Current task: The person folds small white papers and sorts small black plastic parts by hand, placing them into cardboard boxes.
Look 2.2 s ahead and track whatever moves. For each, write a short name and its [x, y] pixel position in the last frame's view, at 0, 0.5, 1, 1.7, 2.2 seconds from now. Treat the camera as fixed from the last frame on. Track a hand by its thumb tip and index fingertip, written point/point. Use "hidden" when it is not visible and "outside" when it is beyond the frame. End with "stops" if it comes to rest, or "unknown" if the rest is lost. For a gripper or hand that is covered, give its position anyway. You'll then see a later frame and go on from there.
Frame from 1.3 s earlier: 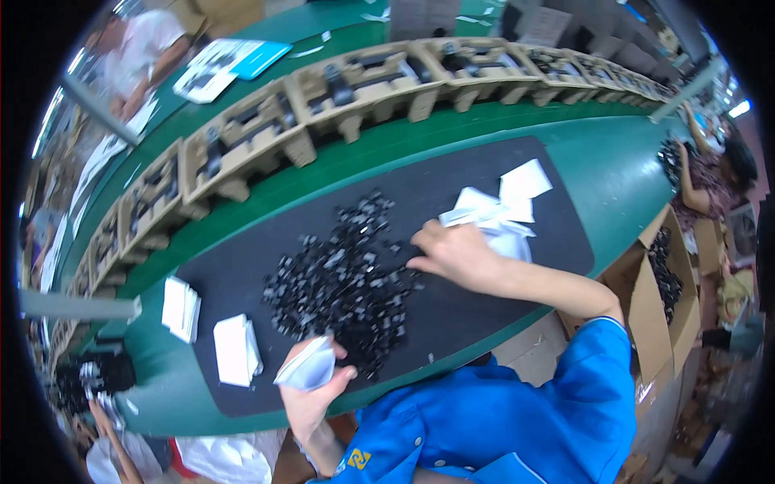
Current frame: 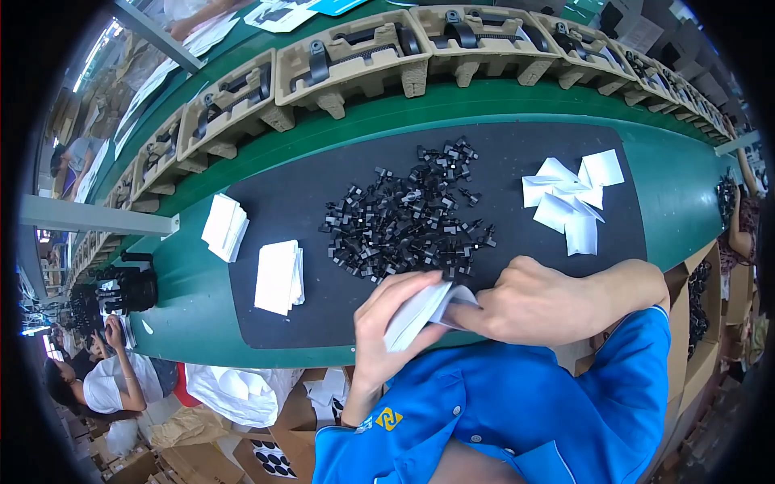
stack of small white paper bags: [414, 315] [385, 306] [385, 287] [352, 279] [304, 286]
small white paper bag: [457, 305] [449, 308] [448, 298] [433, 246] [436, 35]
left hand: [444, 330]/[437, 280] [423, 312]/[384, 249] [435, 304]/[393, 244] [361, 280]/[348, 251] [308, 282]/[301, 261]
right hand: [490, 320]/[477, 307] [469, 305]/[450, 294] [486, 299]/[457, 281] [448, 219]/[453, 210] [446, 37]/[446, 30]

